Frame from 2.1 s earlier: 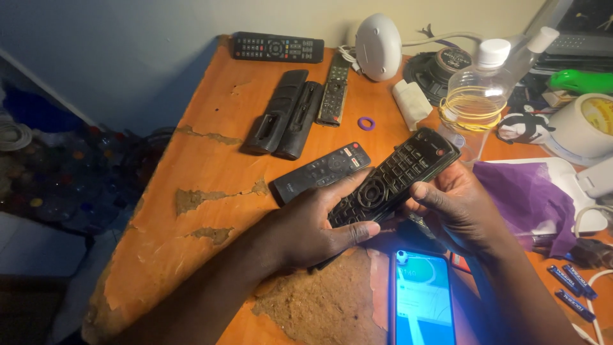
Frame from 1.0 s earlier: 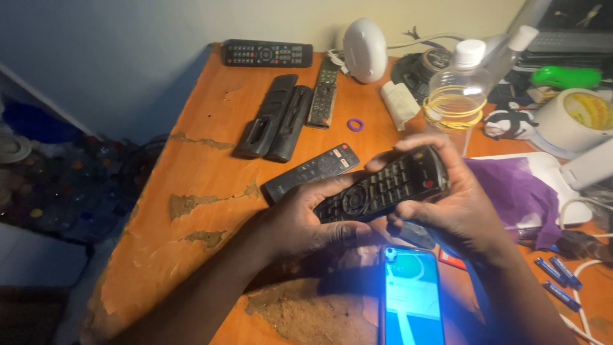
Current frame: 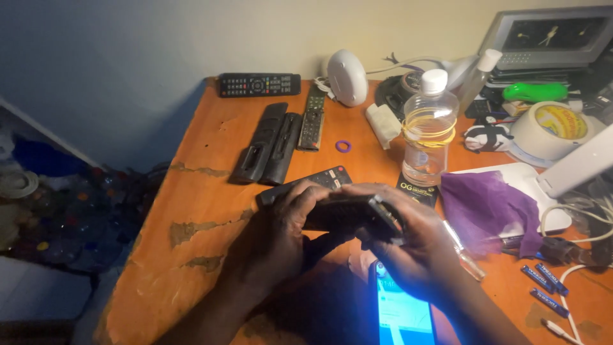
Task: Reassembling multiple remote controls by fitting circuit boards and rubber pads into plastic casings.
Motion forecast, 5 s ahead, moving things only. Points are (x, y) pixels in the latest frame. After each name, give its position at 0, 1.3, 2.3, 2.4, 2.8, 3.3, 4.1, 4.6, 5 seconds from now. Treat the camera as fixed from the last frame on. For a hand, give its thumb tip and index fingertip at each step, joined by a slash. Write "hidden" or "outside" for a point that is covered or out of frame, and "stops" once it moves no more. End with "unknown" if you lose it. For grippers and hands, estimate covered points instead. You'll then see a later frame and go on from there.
large black remote (front casing with rubber keypad): (345, 213) (373, 184) (345, 217) (340, 226) (336, 240) (341, 244) (484, 177) (563, 161) (580, 154)
left hand: (346, 234)/(333, 195) (302, 216)/(289, 204) (323, 248)/(319, 224) (318, 247)/(317, 223) (321, 249)/(314, 228) (321, 253)/(313, 235) (262, 170)/(256, 163) (270, 182)/(266, 174) (289, 205)/(296, 185)
right hand: (357, 230)/(346, 195) (451, 159)/(428, 164) (393, 196)/(398, 212) (360, 229)/(376, 231) (340, 274)/(338, 234) (334, 268)/(325, 237) (475, 179)/(470, 150) (541, 157)/(538, 136) (548, 150)/(548, 134)

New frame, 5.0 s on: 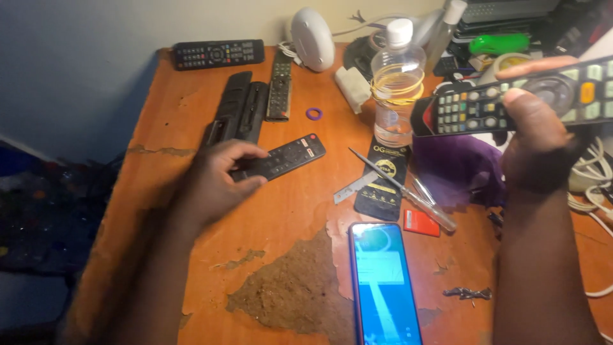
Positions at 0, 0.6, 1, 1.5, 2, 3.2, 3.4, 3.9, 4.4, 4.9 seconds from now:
large black remote (front casing with rubber keypad): (541, 98) (512, 102) (507, 104) (508, 100) (528, 95) (394, 141) (410, 139) (439, 123) (435, 122) (442, 122)
smartphone: (383, 286) (383, 286) (411, 291) (410, 281) stops
black packet with gold OG logo: (382, 178) (382, 178) (382, 178) (382, 178) (377, 179) (460, 128) (471, 121) stops
black remote casing with open battery compartment: (227, 110) (227, 110) (227, 110) (227, 110) (227, 110) (227, 110) (228, 111) (229, 111) (195, 89) (220, 122)
left hand: (261, 179)/(266, 157) (283, 205)/(298, 165) (392, 322)/(392, 230) (371, 224)/(385, 174) (357, 180)/(364, 178) (514, 68)/(518, 65) (464, 52)/(467, 46) (257, 137)/(202, 101) (203, 121)/(198, 102) (241, 147)/(208, 128)
right hand: (512, 96)/(511, 81) (495, 104)/(494, 80) (478, 104)/(485, 85) (467, 106)/(469, 90) (478, 98)/(477, 86) (371, 163)/(365, 138) (383, 142)/(378, 125) (406, 129)/(401, 115) (405, 130)/(399, 116) (408, 128)/(405, 114)

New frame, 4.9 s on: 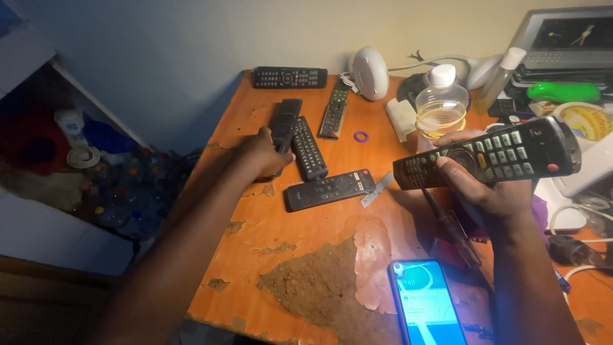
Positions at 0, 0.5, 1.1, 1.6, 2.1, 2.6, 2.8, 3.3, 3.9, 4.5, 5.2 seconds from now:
large black remote (front casing with rubber keypad): (477, 159) (473, 161) (431, 182) (396, 185) (394, 187) (379, 190) (378, 190) (375, 188) (376, 192) (370, 197) (370, 189)
black remote casing with open battery compartment: (281, 134) (272, 146) stops
slim black remote with red power button: (329, 190) (328, 191) (284, 204) stops
left hand: (293, 157)/(270, 137) (327, 205)/(330, 187) (364, 222)/(368, 155) (373, 234)/(359, 201) (374, 229)/(358, 199) (366, 214)/(367, 199) (368, 212)/(369, 194) (350, 206)/(367, 182) (359, 214)/(366, 202) (360, 230)/(371, 187) (375, 223)/(393, 178)
right hand: (443, 161)/(442, 147) (439, 162)/(437, 150) (390, 185)/(389, 174) (471, 134)/(434, 154) (446, 143)/(439, 174) (426, 159)/(429, 193) (421, 166)/(435, 198) (398, 183)/(393, 177) (391, 184)/(394, 199) (380, 176)/(392, 212) (420, 184)/(398, 144)

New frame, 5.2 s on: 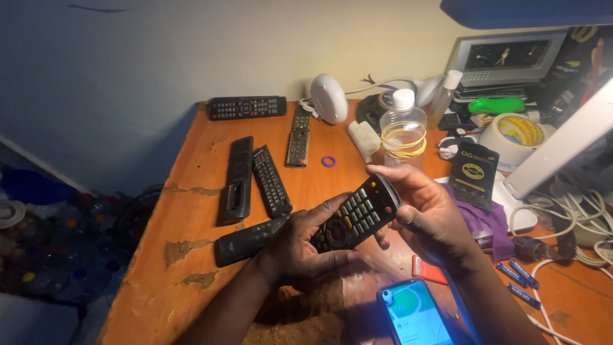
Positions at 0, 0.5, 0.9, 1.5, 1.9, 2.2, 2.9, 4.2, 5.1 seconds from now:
large black remote (front casing with rubber keypad): (351, 220) (356, 227) (349, 219) (350, 213) (352, 222) (362, 234) (359, 222) (296, 177) (305, 177)
left hand: (363, 258)/(370, 205) (358, 269)/(368, 201) (355, 258)/(359, 201) (362, 245)/(348, 197) (364, 245)/(342, 224) (362, 263)/(350, 238) (375, 259)/(357, 235) (327, 195)/(323, 208) (280, 175)/(332, 178)
right hand: (401, 212)/(370, 171) (416, 239)/(377, 183) (374, 240)/(357, 172) (389, 189)/(370, 192) (391, 193)/(382, 217) (387, 193)/(398, 233) (369, 208)/(368, 222) (307, 266)/(334, 271) (334, 241)/(349, 263)

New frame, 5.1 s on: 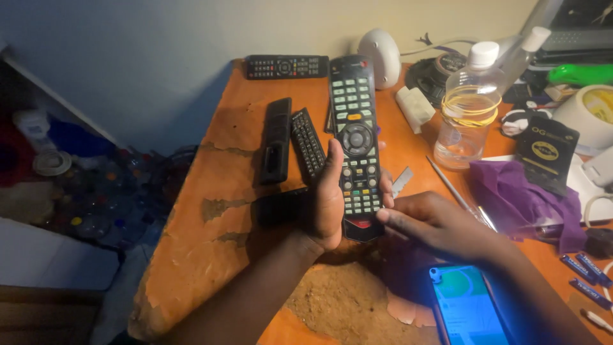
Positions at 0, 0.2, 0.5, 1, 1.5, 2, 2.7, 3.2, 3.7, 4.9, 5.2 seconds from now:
large black remote (front casing with rubber keypad): (356, 144) (365, 147) (372, 149) (360, 136) (355, 133) (370, 144) (375, 155) (377, 158) (381, 166) (412, 247) (408, 256)
remote back casing with green circuit board: hidden hidden hidden hidden (337, 132) (351, 155) (344, 167) (345, 170) (346, 171) (368, 175) (375, 180)
left hand: (333, 139)/(388, 147) (338, 143)/(392, 151) (349, 147)/(396, 154) (350, 150)/(386, 156) (352, 147)/(364, 141) (356, 148)/(355, 155) (380, 180)/(368, 159) (388, 181)/(376, 161) (390, 176)/(378, 161) (398, 183)/(408, 168) (404, 193)/(407, 181)
right hand: (381, 216)/(395, 241) (401, 205)/(399, 203) (400, 195)/(401, 191) (373, 225)/(386, 149) (390, 213)/(381, 158) (397, 197)/(380, 168) (390, 190)/(382, 183) (398, 185)/(385, 177) (397, 187)/(388, 190) (415, 174)/(405, 166) (414, 175)/(412, 180)

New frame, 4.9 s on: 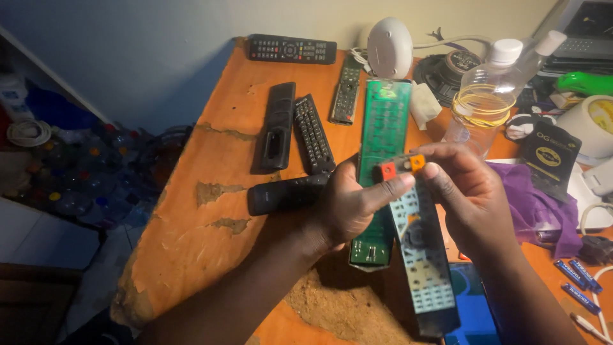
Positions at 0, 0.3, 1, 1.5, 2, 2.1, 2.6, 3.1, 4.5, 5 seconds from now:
large black remote (front casing with rubber keypad): (419, 244) (414, 253) (410, 254) (375, 249) (350, 245) (347, 224) (358, 222) (357, 221) (358, 216) (357, 213)
remote back casing with green circuit board: (378, 168) (386, 173) (386, 173) (372, 172) (373, 189) (376, 188) (379, 191) (380, 192) (380, 188) (375, 184)
left hand: (410, 178)/(421, 163) (416, 188)/(418, 176) (416, 189)/(416, 180) (397, 173)/(418, 165) (393, 175)/(412, 178) (396, 176)/(403, 191) (397, 182)/(417, 184) (398, 182)/(414, 186) (388, 178)/(411, 180) (360, 176)/(383, 177)
right hand: (428, 170)/(417, 161) (426, 171)/(423, 176) (423, 173)/(424, 180) (423, 191)/(411, 162) (429, 192)/(420, 181) (437, 182)/(434, 178) (442, 166)/(431, 192) (442, 172)/(427, 184) (427, 195)/(406, 175) (422, 206)/(413, 186)

